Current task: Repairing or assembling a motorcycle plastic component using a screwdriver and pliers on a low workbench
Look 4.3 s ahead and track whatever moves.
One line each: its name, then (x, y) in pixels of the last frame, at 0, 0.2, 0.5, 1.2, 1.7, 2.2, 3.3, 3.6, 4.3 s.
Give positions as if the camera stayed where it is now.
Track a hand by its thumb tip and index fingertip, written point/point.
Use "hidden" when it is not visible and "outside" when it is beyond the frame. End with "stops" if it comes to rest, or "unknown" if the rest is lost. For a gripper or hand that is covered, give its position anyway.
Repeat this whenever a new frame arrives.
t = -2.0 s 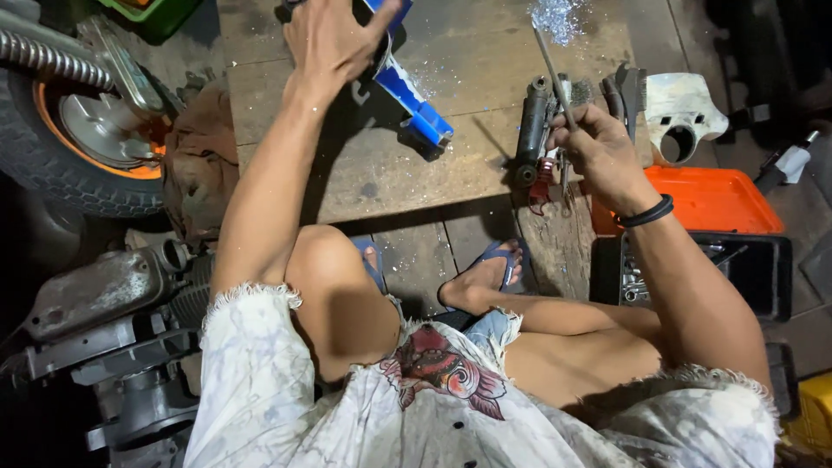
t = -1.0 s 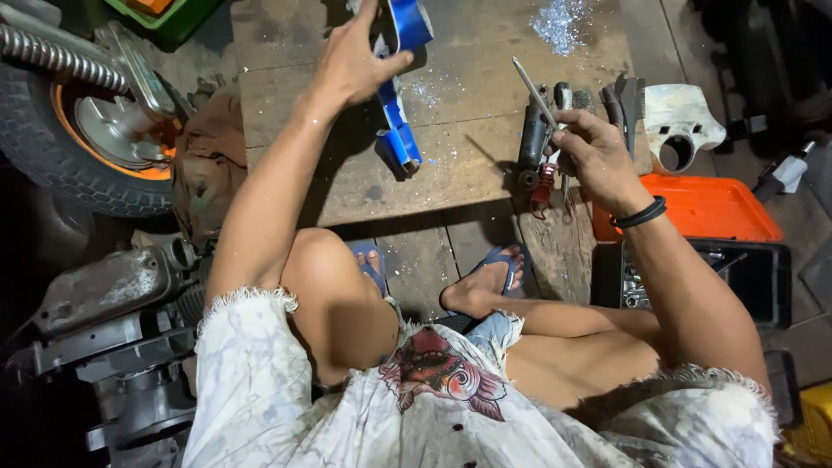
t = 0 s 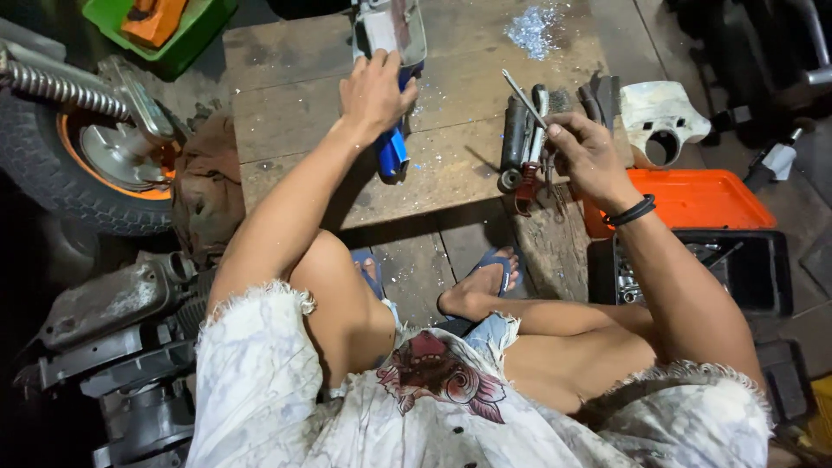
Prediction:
blue and grey motorcycle handlebar cover: (393, 58) (390, 59) (390, 64) (390, 67) (390, 66) (389, 64) (381, 76) stops
long thin metal rod tool: (546, 127) (559, 125) (559, 118) (537, 126) (548, 116) (533, 120) (407, 185) (399, 192) (397, 193)
left hand: (416, 81)/(396, 65) (412, 99)/(393, 62) (402, 117)/(377, 59) (398, 111)/(376, 67) (396, 105)/(378, 66) (397, 117)/(378, 62) (382, 160)/(369, 100) (374, 148)/(367, 104) (376, 142)/(362, 129)
right hand: (552, 128)/(543, 129) (563, 123)/(556, 123) (551, 121)/(555, 129) (539, 138)/(530, 133) (532, 128)/(527, 97) (530, 121)/(521, 98) (392, 152)/(390, 133) (383, 157)/(378, 136) (382, 156)/(379, 137)

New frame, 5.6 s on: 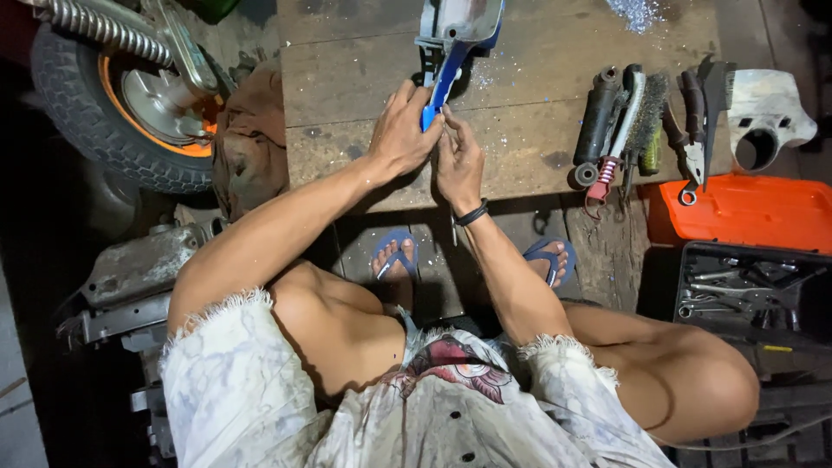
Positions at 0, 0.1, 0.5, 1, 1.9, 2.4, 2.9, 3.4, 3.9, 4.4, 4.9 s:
long thin metal rod tool: (450, 174) (449, 175) (448, 174) (456, 171) (515, 141) (495, 145) (500, 152) (499, 154) (499, 156) (507, 151) (501, 159)
left hand: (438, 116)/(433, 100) (438, 117)/(436, 98) (438, 113)/(433, 98) (448, 131)/(436, 89) (436, 163)/(431, 91) stops
right hand: (443, 132)/(444, 109) (442, 131)/(445, 109) (443, 130)/(444, 112) (468, 123)/(474, 107) (469, 120)/(466, 112) (451, 120)/(451, 112) (459, 118)/(458, 112) stops

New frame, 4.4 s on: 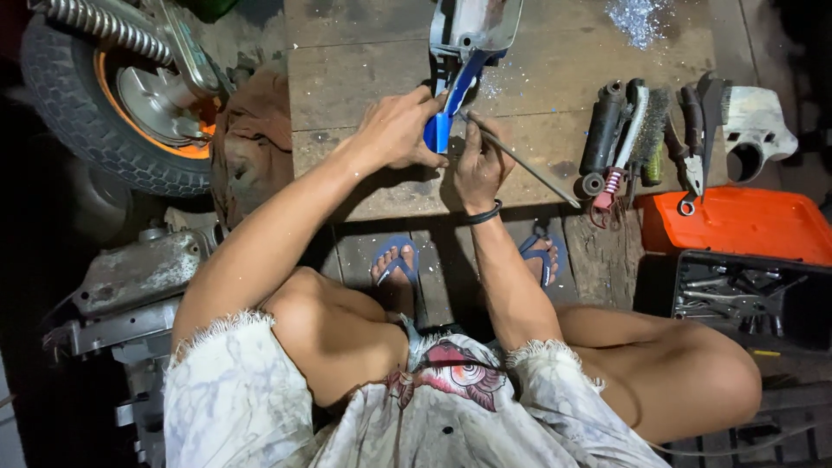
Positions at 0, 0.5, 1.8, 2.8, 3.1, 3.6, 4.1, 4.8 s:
long thin metal rod tool: (520, 160) (515, 168) (504, 163) (512, 156) (514, 160) (509, 157) (515, 153) (519, 150)

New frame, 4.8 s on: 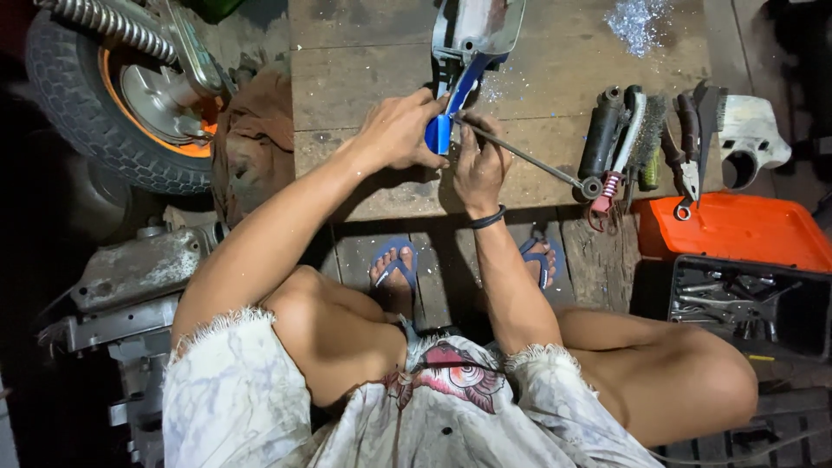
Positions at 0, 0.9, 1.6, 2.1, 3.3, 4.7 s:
long thin metal rod tool: (519, 152) (511, 165) (515, 152) (501, 159) (533, 152) (531, 151)

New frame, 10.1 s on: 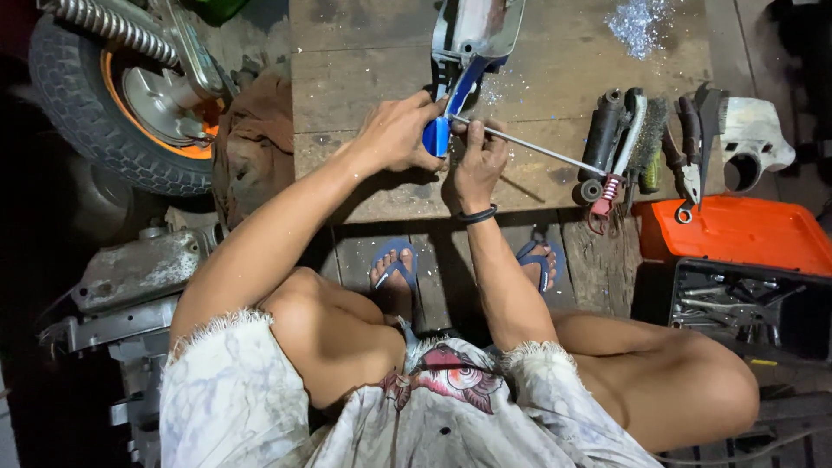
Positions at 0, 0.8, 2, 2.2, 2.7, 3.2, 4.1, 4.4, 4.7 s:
long thin metal rod tool: (528, 144) (537, 105) (535, 87) (525, 82) (540, 82) (526, 83) (539, 152) (536, 150) (535, 133)
left hand: (441, 171)/(444, 111) (439, 171)/(442, 105) (443, 175)/(439, 110) (442, 174)/(447, 105) (445, 174)/(444, 106) (446, 173)/(448, 106) (456, 121)/(443, 113) (459, 135)/(439, 107) (446, 164)/(440, 118)
right hand: (478, 122)/(473, 123) (474, 107)/(469, 110) (469, 104)/(465, 105) (463, 107)/(464, 108) (473, 100)/(469, 102) (462, 111)/(459, 111) (487, 130)/(487, 126) (489, 128)/(487, 124) (485, 121)/(482, 119)

